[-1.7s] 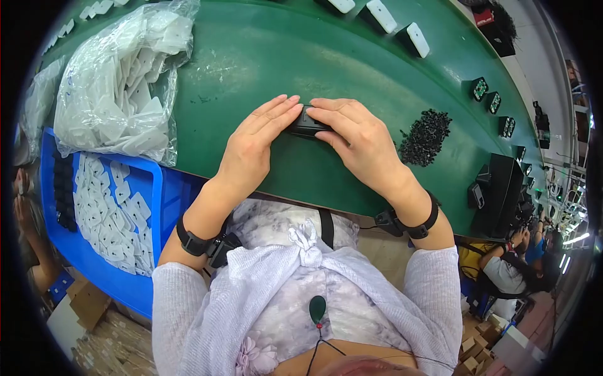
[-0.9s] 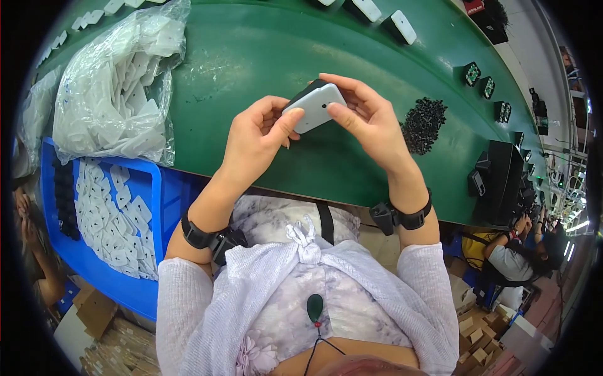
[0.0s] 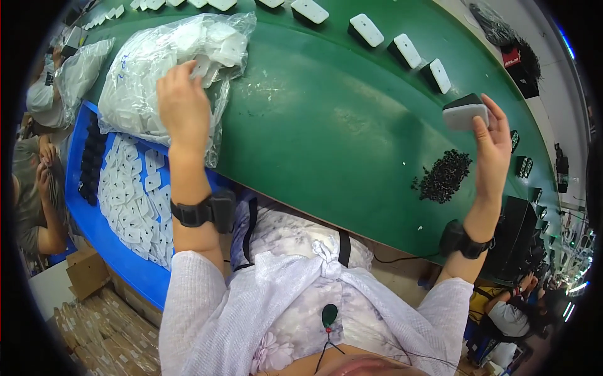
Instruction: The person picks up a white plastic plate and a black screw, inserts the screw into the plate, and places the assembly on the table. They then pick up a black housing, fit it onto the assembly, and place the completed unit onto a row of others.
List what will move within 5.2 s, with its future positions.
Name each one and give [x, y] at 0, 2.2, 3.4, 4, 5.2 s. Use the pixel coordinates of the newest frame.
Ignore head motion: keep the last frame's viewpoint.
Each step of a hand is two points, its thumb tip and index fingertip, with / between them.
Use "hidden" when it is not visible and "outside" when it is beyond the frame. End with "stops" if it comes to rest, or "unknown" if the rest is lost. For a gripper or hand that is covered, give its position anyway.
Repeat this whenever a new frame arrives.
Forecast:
black housing: [462, 102] [453, 91] stops
white plastic plate: [465, 117] [459, 87] stops
white plastic plate: hidden [359, 169] [385, 173] [387, 156] [382, 182]
black screw: hidden [409, 176] [389, 166] [379, 164] hidden
left hand: [203, 76]/[199, 64] [349, 167]/[349, 159] [378, 165]/[389, 162] [376, 167]/[378, 162] [365, 183]/[369, 180]
right hand: [480, 113]/[480, 95] [407, 182]/[415, 182] [395, 173]/[401, 168] [385, 167]/[388, 169] [381, 192]/[390, 188]

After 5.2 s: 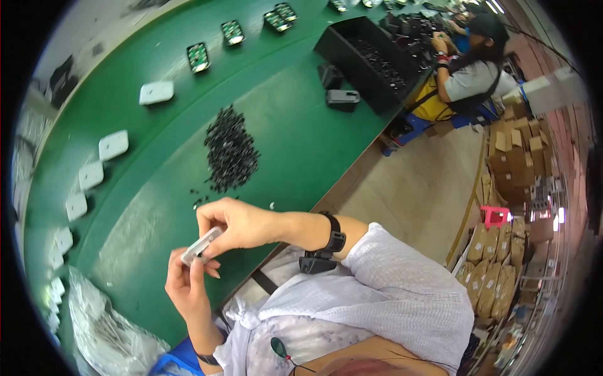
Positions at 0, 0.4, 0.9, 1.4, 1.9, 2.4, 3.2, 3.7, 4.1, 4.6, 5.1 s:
white plastic plate: [202, 244] [158, 260] [157, 260] [177, 243] hidden hidden [158, 219] [144, 74] [168, 58] [142, 80] [142, 80]
black screw: hidden [155, 261] [155, 260] [175, 245] hidden hidden hidden hidden hidden hidden hidden
black housing: [342, 99] [342, 99] [332, 102] [182, 211] [170, 253] [174, 248] [138, 208] [131, 80] [164, 72] [139, 94] [139, 94]
clear bag of white plates: [108, 337] [108, 337] [108, 337] [108, 337] [108, 337] [108, 337] [108, 337] [108, 337] [108, 337] [108, 337] [113, 351]
left hand: [199, 260]/[199, 253] [140, 256]/[140, 252] [155, 258]/[135, 252] [174, 265]/[155, 246] [167, 274]/[157, 250] [171, 267]/[157, 246] [171, 255]/[165, 239] [142, 304]/[136, 291] [122, 361]/[115, 351] [115, 332]/[110, 329] [120, 327]/[119, 326]
right hand: [207, 255]/[209, 241] [286, 116]/[301, 87] [337, 110]/[335, 91] [201, 207]/[178, 188] [183, 248]/[161, 246] [182, 244]/[159, 238] [154, 218]/[140, 187] [139, 73]/[133, 68] [168, 59]/[156, 64] [139, 59]/[135, 56] [168, 140]/[157, 140]

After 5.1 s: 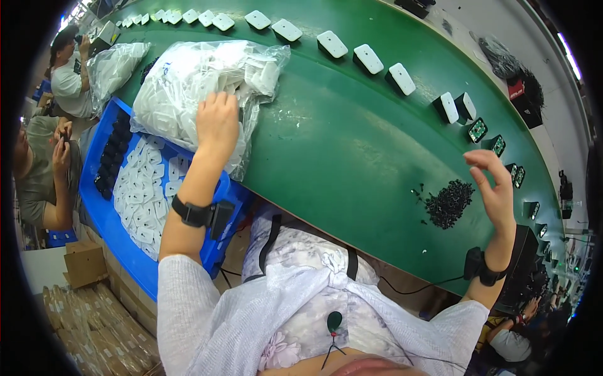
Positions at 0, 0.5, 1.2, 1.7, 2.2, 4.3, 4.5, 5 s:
clear bag of white plates: [201, 96] [194, 96] [199, 91] [202, 98] [204, 95] [230, 96] stops
white plastic plate: hidden hidden hidden hidden hidden [405, 163] [410, 174] [399, 136]
left hand: [232, 108]/[232, 106] [218, 123]/[199, 126] [217, 152]/[195, 158] [232, 80]/[217, 57] [257, 116]/[247, 83] [369, 163]/[371, 137] [407, 169]/[406, 185] [396, 137]/[399, 120]
right hand: [474, 169]/[469, 157] [232, 94]/[220, 58] [254, 21]/[250, 19] [233, 51]/[229, 45] [266, 47]/[268, 47] [432, 154]/[413, 153] [434, 174]/[421, 167] [413, 194]/[418, 188]

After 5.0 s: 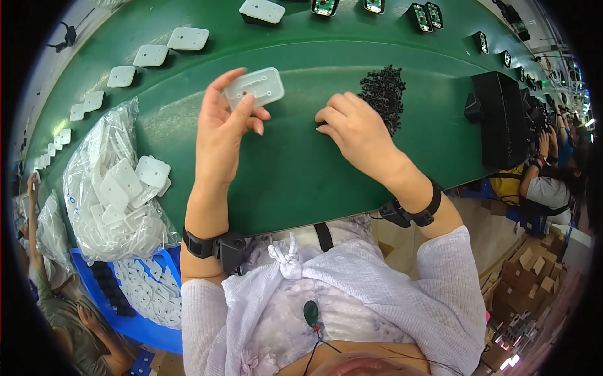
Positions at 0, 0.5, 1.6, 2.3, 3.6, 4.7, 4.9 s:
white plastic plate: [254, 88] [274, 104] [282, 97] [294, 112] [253, 131] hidden hidden
black screw: hidden [301, 104] [272, 109] hidden [249, 131] hidden hidden
black housing: [325, 6] [325, 6] [325, 6] [325, 6] [301, 53] [254, 142] [256, 140]
left hand: [248, 94]/[244, 72] [262, 106]/[267, 96] [272, 113]/[273, 106] [279, 118]/[283, 120] [264, 137]/[231, 115] [234, 163]/[244, 133] [242, 163]/[244, 133]
right hand: [325, 126]/[325, 117] [307, 104]/[307, 97] [280, 113]/[285, 112] [291, 120]/[303, 102] [298, 51]/[301, 25] [280, 144]/[254, 127] [282, 143]/[254, 126]

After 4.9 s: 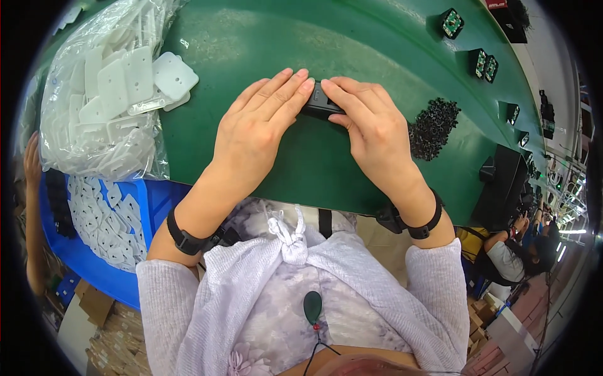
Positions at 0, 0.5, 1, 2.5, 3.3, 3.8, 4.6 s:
white plastic plate: hidden [323, 83] [346, 91] outside stops
black housing: [319, 99] [329, 74] [339, 71] [376, 2] stops
white plastic plate: hidden hidden hidden [220, 50] [321, 55] [343, 68] [345, 61]
left hand: [286, 114]/[309, 84] [305, 88]/[308, 59] [333, 109]/[332, 99] [197, 67]/[197, 54] [315, 65]/[323, 57] [329, 75]/[334, 55] [335, 73]/[329, 67]
right hand: [339, 115]/[328, 84] [348, 77]/[335, 50] [353, 98]/[357, 54] [388, 111]/[403, 104] [345, 66]/[351, 59] [357, 77]/[360, 73] [341, 74]/[351, 76]

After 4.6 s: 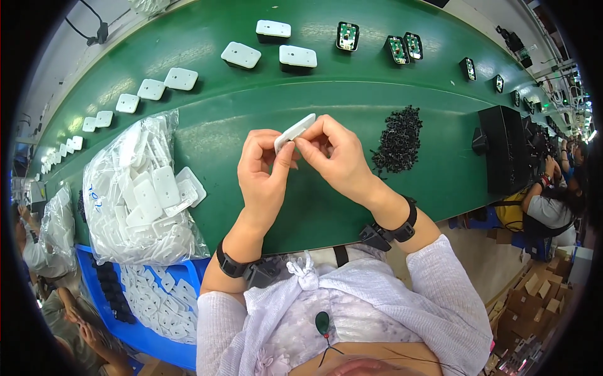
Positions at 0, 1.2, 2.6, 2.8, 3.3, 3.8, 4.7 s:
white plastic plate: [295, 133] [291, 163] hidden hidden hidden [312, 145] [324, 136]
black housing: [348, 37] [331, 37] [304, 163] [304, 164] [311, 160] [305, 135] [303, 127]
left hand: [291, 145]/[286, 143] [285, 150]/[269, 136] [284, 184]/[296, 154] [283, 185]/[295, 155] [295, 171]/[296, 146] [307, 140]/[301, 137] [312, 151]/[310, 145]
right hand: [298, 143]/[306, 140] [324, 36]/[336, 20] [328, 167]/[306, 152] [328, 169]/[304, 151] [323, 151]/[307, 135] [321, 129]/[307, 120] [326, 129]/[316, 100]

